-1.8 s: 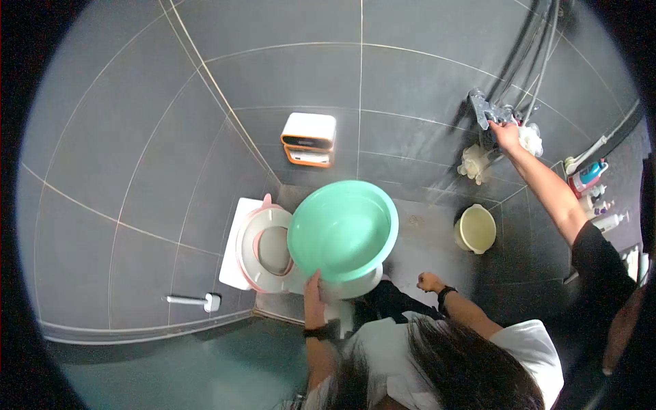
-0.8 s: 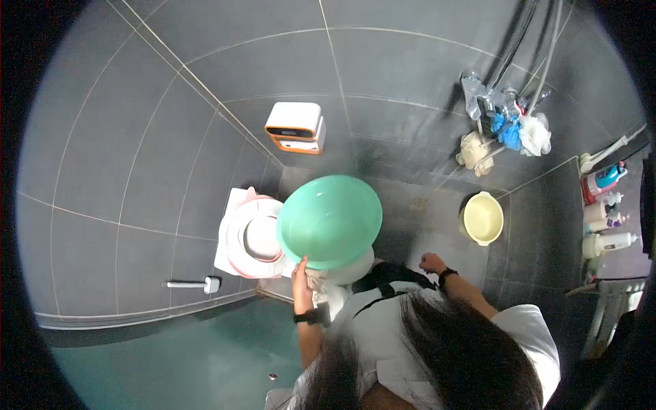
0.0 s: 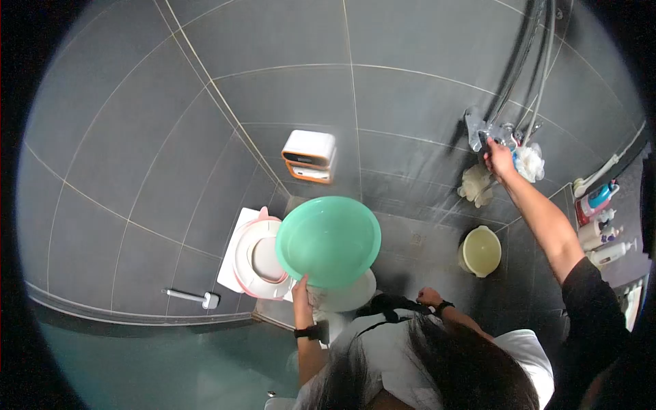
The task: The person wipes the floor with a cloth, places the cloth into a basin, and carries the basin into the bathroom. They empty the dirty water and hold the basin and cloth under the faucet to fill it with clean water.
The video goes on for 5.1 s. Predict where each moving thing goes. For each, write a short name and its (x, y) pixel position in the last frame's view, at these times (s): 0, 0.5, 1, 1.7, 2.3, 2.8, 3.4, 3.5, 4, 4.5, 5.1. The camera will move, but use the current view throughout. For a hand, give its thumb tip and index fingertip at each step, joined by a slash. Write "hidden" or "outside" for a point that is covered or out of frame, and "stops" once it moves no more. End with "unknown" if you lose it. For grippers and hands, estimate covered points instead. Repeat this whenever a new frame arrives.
green plastic basin: (328, 242) (323, 244) (368, 224) (458, 193) (458, 187) (463, 188) (453, 189) (450, 187) (454, 191) (460, 202) (449, 198)
beige cloth: (316, 298) (313, 299) (353, 273) (438, 238) (436, 232) (439, 230) (429, 233) (425, 231) (421, 231) hidden hidden
left hand: (306, 276)/(311, 273) (300, 277)/(305, 275) (348, 252)/(353, 253) (436, 216)/(437, 218) (435, 209)/(435, 211) (438, 209)/(438, 211) (428, 211)/(429, 213) (424, 210)/(425, 212) (419, 210)/(422, 212) (423, 218)/(424, 219) (410, 219)/(413, 219)
right hand: (479, 160)/(481, 164) (413, 299)/(417, 299) (430, 297)/(432, 298) (492, 156)/(489, 158) (491, 163)/(496, 168) (494, 164)/(499, 171) (493, 182)/(494, 182) (494, 178)/(494, 179) (500, 169)/(502, 176) stops

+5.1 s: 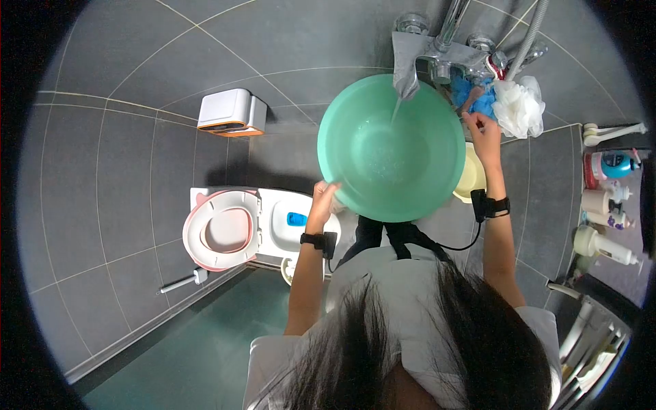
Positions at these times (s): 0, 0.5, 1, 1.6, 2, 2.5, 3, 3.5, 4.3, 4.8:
green plastic basin: (392, 149) (376, 145) (361, 159) (359, 183) (363, 165) (382, 192) (404, 175) (400, 161) (395, 156) (372, 179)
beige cloth: hidden hidden (312, 222) (312, 240) (337, 229) (344, 227) (350, 225) (354, 224) (346, 219) (339, 183)
left hand: (335, 186)/(340, 184) (328, 184)/(331, 186) (313, 196)/(317, 197) (314, 219)/(308, 229) (332, 209)/(335, 207) (343, 212)/(341, 213) (354, 212)/(353, 213) (354, 215)/(353, 217) (341, 207)/(344, 210) (331, 176)/(336, 173)
right hand: (465, 113)/(469, 122) (454, 120)/(462, 122) (419, 168)/(415, 160) (413, 199)/(410, 192) (425, 180)/(423, 156) (420, 195)/(425, 186) (424, 184)/(426, 183) (407, 163)/(413, 162) (394, 163)/(399, 160) (405, 185)/(405, 185)

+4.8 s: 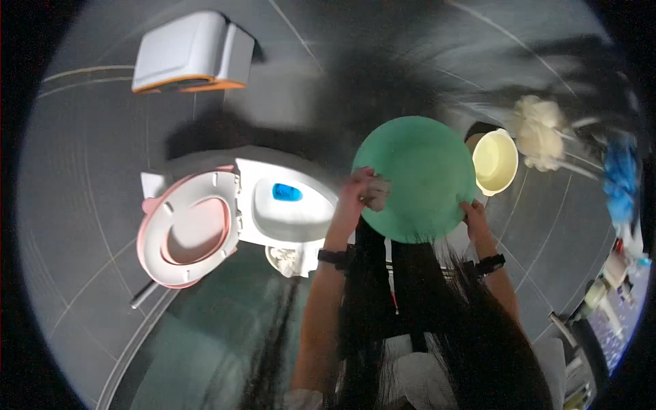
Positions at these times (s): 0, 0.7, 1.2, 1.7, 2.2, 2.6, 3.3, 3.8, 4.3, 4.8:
green plastic basin: (414, 178) (492, 210) (509, 219) (533, 235) (533, 233) (528, 225) (533, 224) (534, 213) (530, 214) (533, 207)
beige cloth: (376, 193) (486, 185) (506, 214) (527, 234) (523, 235) (520, 226) (529, 221) (526, 213) (525, 212) (527, 207)
chrome faucet lever: (626, 197) (626, 197) (630, 194) (629, 190) (636, 211) (637, 209) (634, 202) (631, 196) (636, 210) (635, 206)
left hand: (365, 180)/(371, 173) (406, 259)/(407, 241) (419, 292)/(422, 275) (450, 297)/(452, 279) (450, 291)/(452, 275) (445, 283)/(448, 266) (452, 282)/(454, 270) (452, 273)/(453, 260) stops
right hand: (462, 202)/(459, 198) (551, 230)/(565, 213) (605, 190)/(601, 183) (601, 191)/(599, 188) (612, 213)/(610, 210) (612, 213)/(611, 202) (610, 209)/(610, 192) (607, 204)/(607, 185) (614, 215)/(611, 203) (612, 211)/(609, 198)

